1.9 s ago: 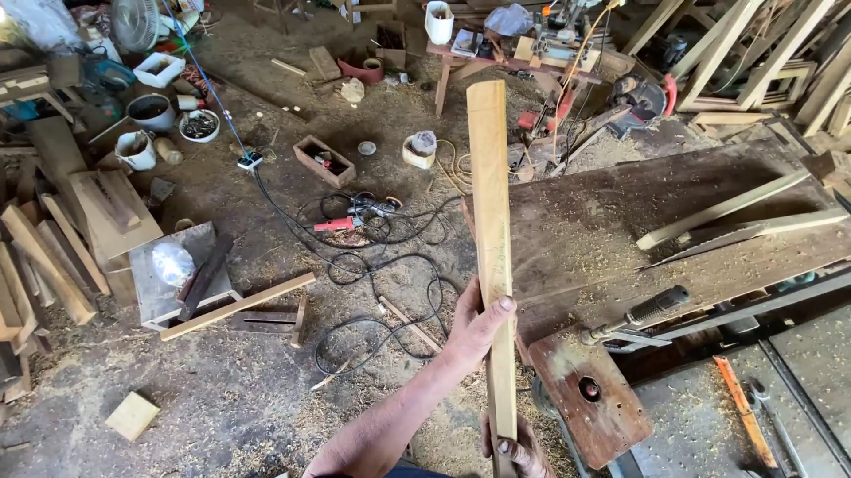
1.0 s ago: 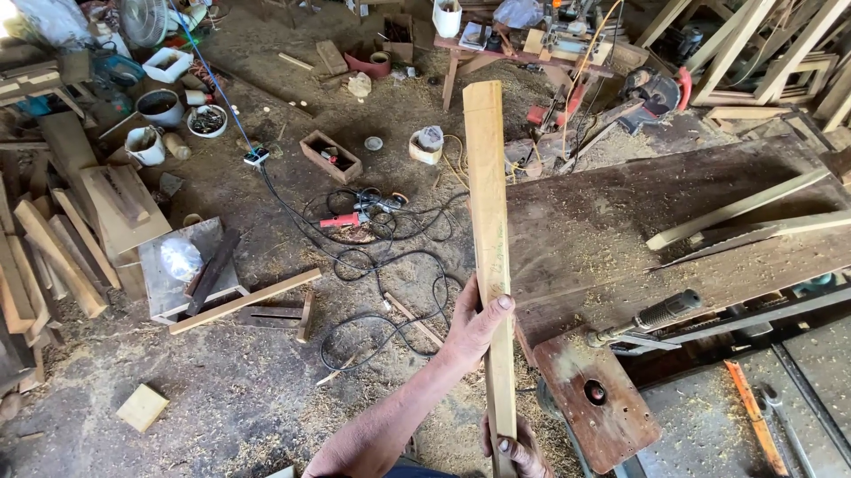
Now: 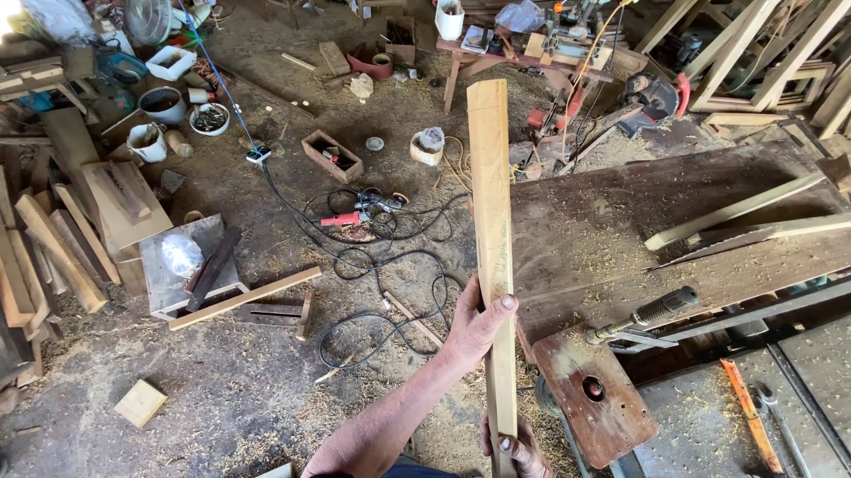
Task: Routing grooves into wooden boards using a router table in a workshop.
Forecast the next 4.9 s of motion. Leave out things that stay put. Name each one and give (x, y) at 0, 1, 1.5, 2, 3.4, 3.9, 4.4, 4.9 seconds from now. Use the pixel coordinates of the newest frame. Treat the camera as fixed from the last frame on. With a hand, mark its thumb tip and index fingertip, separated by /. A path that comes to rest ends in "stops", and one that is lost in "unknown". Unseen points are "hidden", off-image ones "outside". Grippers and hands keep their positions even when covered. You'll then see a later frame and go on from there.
long light wooden board: (496, 285) (500, 289) (492, 285) (545, 296) outside outside outside outside
left hand: (511, 303)/(509, 277) (508, 321)/(510, 283) (488, 318)/(516, 300) (527, 351)/(547, 325) outside/(553, 472) outside outside (581, 452)/(548, 421)
right hand: (501, 438)/(484, 418) (502, 440)/(483, 430) (500, 437)/(516, 400) (488, 419)/(497, 370) outside outside outside outside

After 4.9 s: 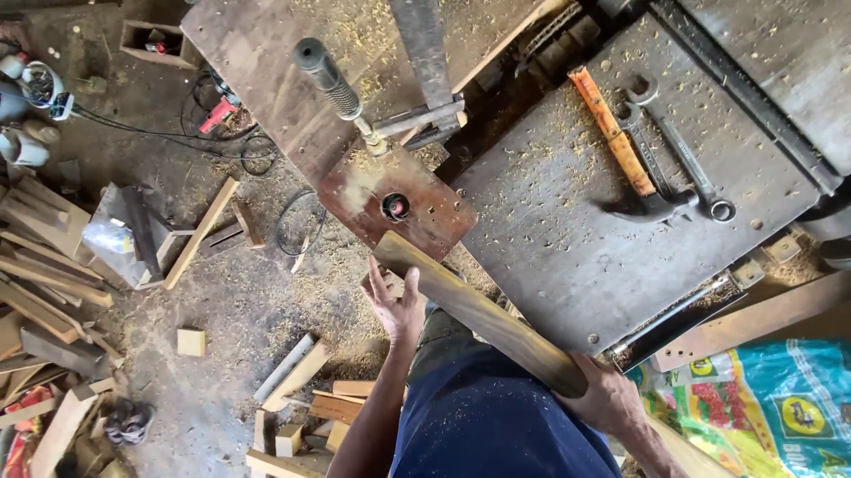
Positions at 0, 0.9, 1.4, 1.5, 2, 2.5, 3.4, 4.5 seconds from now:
long light wooden board: (548, 362) (533, 362) (531, 359) (531, 359) (532, 358) (534, 359) (525, 351) (504, 328)
left hand: (414, 269)/(370, 257) (393, 257)/(383, 252) (393, 254)/(379, 248) (394, 254)/(379, 247) (393, 253)/(384, 247) (393, 252)/(381, 246) (381, 241)/(366, 234) (360, 225)/(356, 223)
right hand: (552, 392)/(568, 350) (544, 369)/(545, 353) (542, 368)/(547, 350) (542, 368)/(546, 350) (543, 367)/(545, 351) (542, 367)/(544, 349) (530, 355)/(534, 340) (511, 330)/(515, 318)

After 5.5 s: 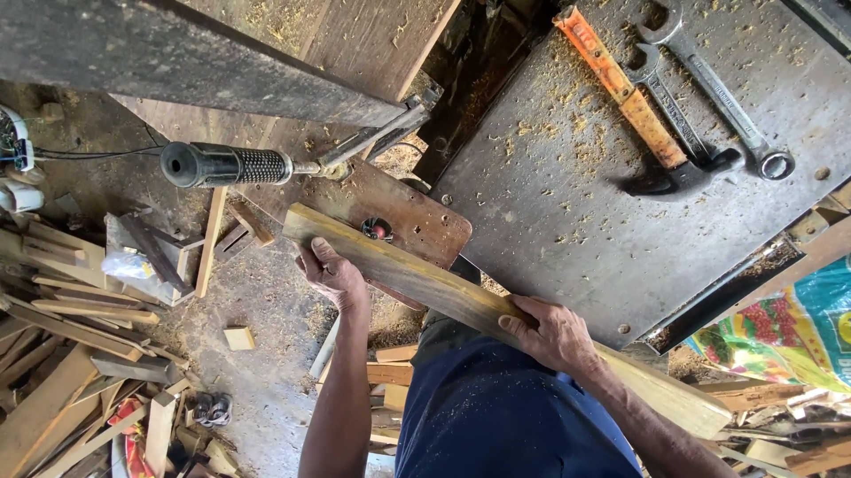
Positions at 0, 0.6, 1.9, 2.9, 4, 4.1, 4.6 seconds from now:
long light wooden board: (499, 317) (475, 305) (431, 288) (428, 283) (370, 257) (367, 257) (347, 248)
left hand: (318, 238)/(305, 235) (295, 229)/(288, 224) (302, 219)/(283, 225) (311, 217)/(292, 221) (253, 193)/(246, 193) (254, 185)/(246, 188) (225, 181)/(220, 180)
right hand: (502, 318)/(506, 293) (485, 305)/(491, 280) (436, 289)/(461, 267) (518, 345)/(493, 322) (458, 315)/(430, 290) (455, 314)/(426, 289) (433, 307)/(403, 280)

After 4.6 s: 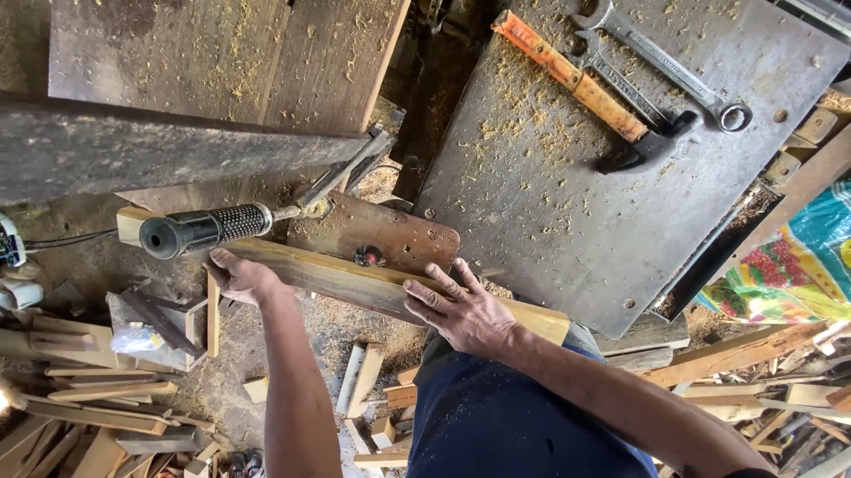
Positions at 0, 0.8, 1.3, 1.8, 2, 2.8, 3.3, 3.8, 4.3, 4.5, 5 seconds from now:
long light wooden board: (344, 281) (320, 274) (324, 273) (306, 267) (299, 266) (275, 258) (268, 253) (250, 250) (237, 248) (233, 244) (226, 243)
left hand: (214, 241)/(210, 242) (305, 245)/(275, 268) (300, 239)/(264, 266) (283, 232)/(245, 256) (279, 233)/(245, 254) (303, 238)/(266, 262) (296, 234)/(257, 255) (267, 226)/(239, 244) (250, 221)/(216, 232) (245, 231)/(218, 231) (237, 235)/(221, 229)
right hand: (439, 322)/(404, 302) (420, 316)/(379, 296) (446, 342)/(426, 330) (427, 343)/(414, 336) (415, 339)/(403, 333) (396, 326)/(383, 321) (401, 331)/(388, 322) (377, 317)/(363, 314) (355, 310)/(340, 308) (349, 307)/(337, 305) (339, 304)/(327, 301)

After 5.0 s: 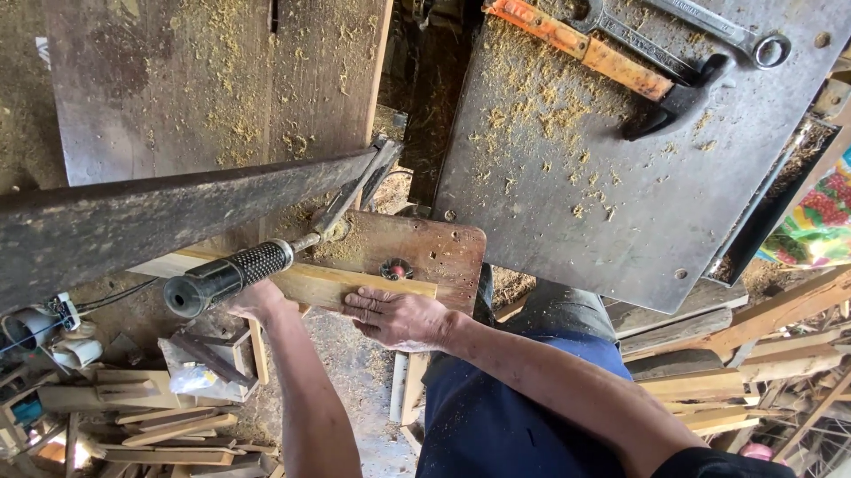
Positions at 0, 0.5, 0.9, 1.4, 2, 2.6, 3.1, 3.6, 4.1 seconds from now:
long light wooden board: (250, 278) (235, 273) (220, 269) (149, 263) outside outside outside outside outside
left hand: (261, 267)/(244, 264) (239, 259)/(223, 260) (221, 249)/(207, 254) (183, 246)/(173, 256) outside outside outside outside outside
right hand: (370, 321)/(358, 320) (357, 319)/(337, 317) (338, 315)/(319, 311) (313, 307)/(291, 306) outside/(352, 445) outside outside outside outside/(369, 464)

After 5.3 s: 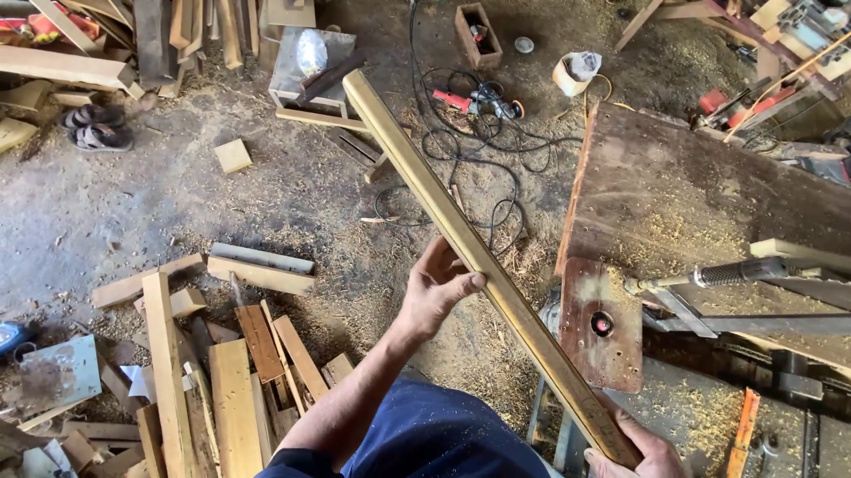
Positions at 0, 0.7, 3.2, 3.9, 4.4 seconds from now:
long light wooden board: (484, 268) (473, 273) outside outside outside
left hand: (475, 279)/(470, 241) (500, 334)/(477, 266) (565, 357)/(551, 353) (560, 351)/(537, 321) (570, 354)/(547, 322)
right hand: (587, 458)/(598, 391) (574, 449)/(588, 388) outside outside outside

